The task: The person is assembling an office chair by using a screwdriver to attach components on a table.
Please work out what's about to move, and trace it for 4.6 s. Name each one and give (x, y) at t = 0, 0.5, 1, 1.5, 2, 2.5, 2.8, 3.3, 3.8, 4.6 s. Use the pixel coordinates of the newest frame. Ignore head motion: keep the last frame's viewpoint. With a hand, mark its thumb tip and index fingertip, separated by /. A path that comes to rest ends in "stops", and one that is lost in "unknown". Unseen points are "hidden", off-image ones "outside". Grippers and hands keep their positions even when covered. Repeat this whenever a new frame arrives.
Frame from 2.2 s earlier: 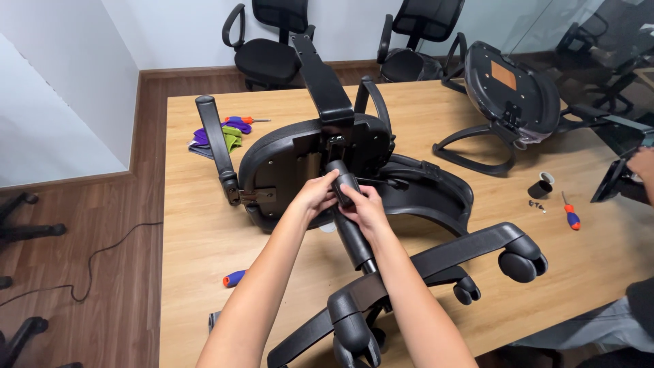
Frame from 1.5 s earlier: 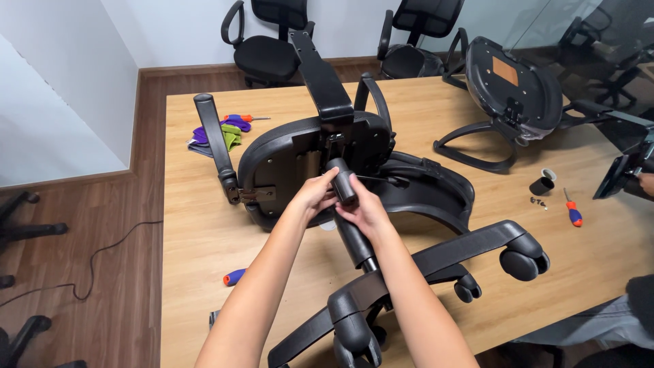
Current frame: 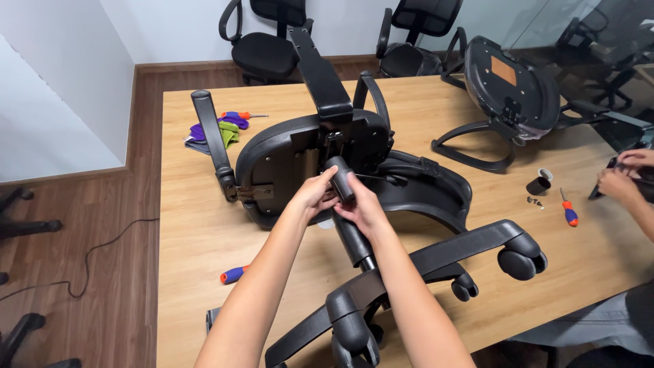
black cylindrical tension knob: (340, 179) (341, 179) (348, 187) (349, 206) (365, 226) (360, 192) (304, 210) (253, 224) (208, 262) (196, 291)
left hand: (334, 167)/(340, 176) (335, 167)/(341, 177) (339, 173)/(346, 183) (343, 190)/(349, 199) (365, 209)/(360, 220) (361, 203)/(354, 177) (311, 228)/(307, 190) (264, 246)/(254, 216) (223, 276)/(212, 252) (208, 299)/(193, 277)
right hand: (345, 179)/(345, 180) (344, 180)/(348, 180) (340, 185)/(346, 180) (343, 199)/(351, 196) (357, 222)/(364, 213) (352, 211)/(358, 179) (306, 231)/(306, 185) (266, 246)/(259, 182) (239, 266)/(224, 245) (248, 264)/(240, 256)

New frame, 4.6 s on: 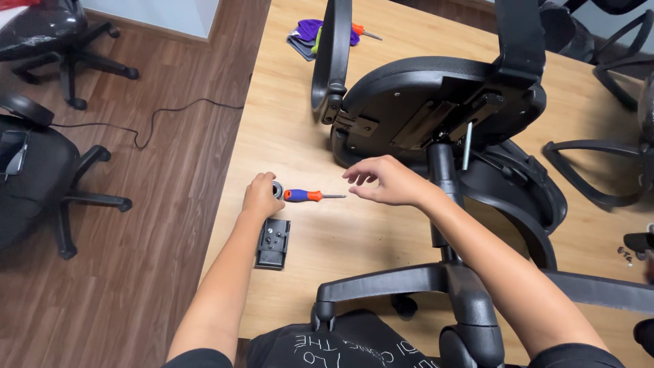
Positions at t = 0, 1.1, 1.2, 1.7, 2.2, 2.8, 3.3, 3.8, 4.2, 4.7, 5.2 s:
black cylindrical tension knob: (275, 191) (289, 204) stops
orange and blue screwdriver: (312, 195) (333, 189) (352, 177) (435, 167) (439, 163) (440, 162) (438, 158) (438, 154) stops
left hand: (280, 203)/(273, 177) (328, 195)/(330, 192) (350, 183)/(351, 175) (434, 158)/(432, 146) (424, 100)/(458, 64) (421, 104)/(448, 78) (423, 103)/(448, 78) (422, 102)/(447, 77) (420, 103)/(445, 79) (454, 152)/(415, 159) (436, 150)/(428, 157)
right hand: (354, 191)/(346, 181) (411, 197)/(408, 187) (414, 188)/(412, 177) (442, 168)/(422, 170) (443, 164)/(425, 160) (444, 165)/(426, 160) (435, 160)/(423, 165) (441, 145)/(432, 158) (422, 156)/(419, 163) (427, 159)/(429, 156) (434, 163)/(426, 151)

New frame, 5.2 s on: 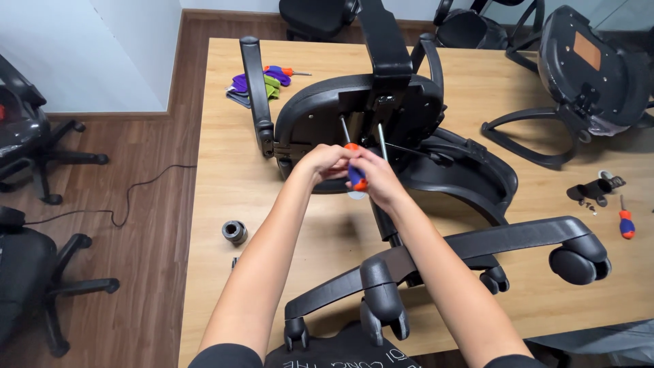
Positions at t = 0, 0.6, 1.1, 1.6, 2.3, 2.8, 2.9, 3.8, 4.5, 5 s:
left hand: (357, 150)/(354, 159) (359, 156)/(342, 163) (356, 145)/(358, 155) (353, 143)/(356, 153) (350, 149)/(341, 162) (355, 150)/(342, 160) (355, 154)/(342, 162) (353, 154)/(345, 162) (351, 156)/(342, 161) (343, 146)/(346, 153)
right hand: (351, 161)/(344, 153) (342, 175)/(357, 176) (348, 165)/(351, 179) (356, 156)/(346, 176) (344, 162)/(347, 182) (335, 175)/(348, 181) (342, 176)/(358, 172) (335, 178)/(360, 163) (334, 181)/(357, 176) (334, 172)/(348, 183)

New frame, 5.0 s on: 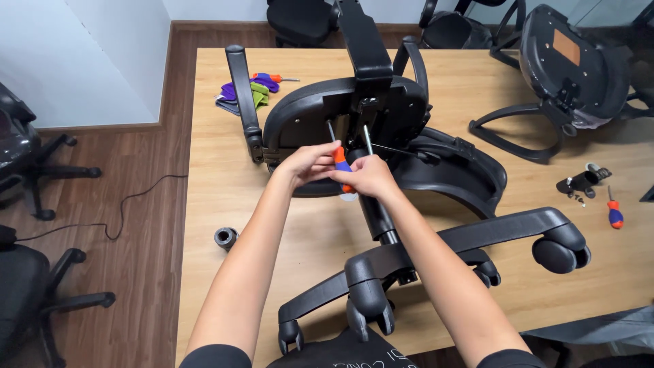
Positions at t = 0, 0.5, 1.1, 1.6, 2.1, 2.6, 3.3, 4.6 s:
orange and blue screwdriver: (339, 158) (340, 161) (339, 156) (334, 160) (338, 160) (334, 165) (319, 186) (272, 235)
left hand: (337, 147)/(340, 154) (344, 150)/(340, 156) (337, 140)/(342, 146) (334, 152)/(340, 146) (335, 136)/(331, 132) (329, 123)/(329, 128) (270, 166)/(273, 161) (215, 272)/(218, 270)
right hand: (329, 173)/(344, 183) (333, 177)/(352, 174) (339, 162)/(343, 174) (348, 155)/(341, 170) (331, 169)/(338, 178) (326, 182)/(340, 181) (329, 205)/(327, 186) (288, 242)/(277, 226)

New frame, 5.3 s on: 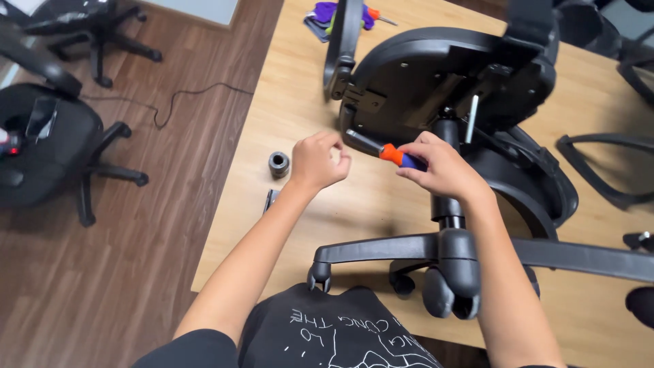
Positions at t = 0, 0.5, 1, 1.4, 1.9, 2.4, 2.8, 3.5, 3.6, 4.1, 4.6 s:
orange and blue screwdriver: (390, 153) (502, 142) (504, 143) (514, 138) (512, 139) (514, 137) (529, 138) (522, 139) (520, 136) (523, 133) (517, 135)
black office chair with wheeled base, no backrest: (447, 131) (447, 131) (447, 131) (447, 131) (447, 131) (447, 131) (459, 145) (452, 145) (450, 141) stops
left hand: (342, 151)/(337, 150) (492, 128)/(482, 130) (511, 130)/(492, 117) (521, 139)/(517, 126) (519, 137)/(515, 130) (519, 134)/(507, 130) (526, 86)/(513, 67) (513, 60)/(497, 72) (508, 58)/(493, 71) (510, 59)/(499, 69) (511, 57)/(499, 65)
right hand: (400, 177)/(399, 156) (493, 160)/(488, 152) (515, 148)/(508, 146) (529, 149)/(517, 146) (528, 148)/(514, 146) (531, 144)/(516, 146) (534, 132)/(512, 142) (516, 134)/(511, 160) (516, 135)/(520, 150) (532, 124)/(518, 132) (512, 135)/(518, 134)

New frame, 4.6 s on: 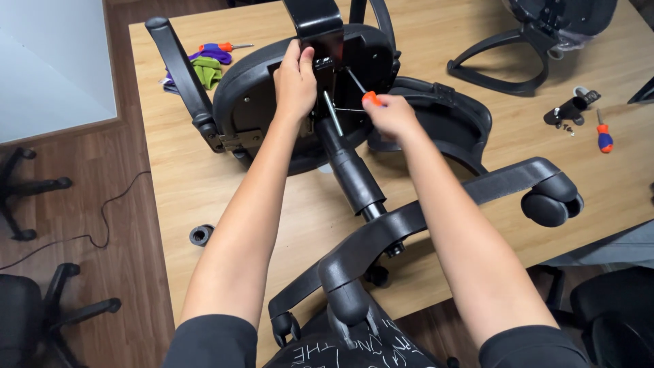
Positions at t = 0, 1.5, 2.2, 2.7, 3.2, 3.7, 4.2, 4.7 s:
left hand: (309, 46)/(308, 56) (308, 50)/(310, 51) (308, 52)/(310, 56) (308, 54)/(310, 52) (308, 54)/(309, 53) (310, 56)/(313, 48) (316, 55)/(319, 46) (313, 59)/(314, 60)
right hand: (366, 103)/(372, 99) (365, 98)/(369, 116) (369, 99)/(362, 112) (382, 99)/(366, 111) (369, 106)/(375, 102) (377, 98)/(358, 102) (377, 107)/(356, 114) (385, 98)/(362, 107)

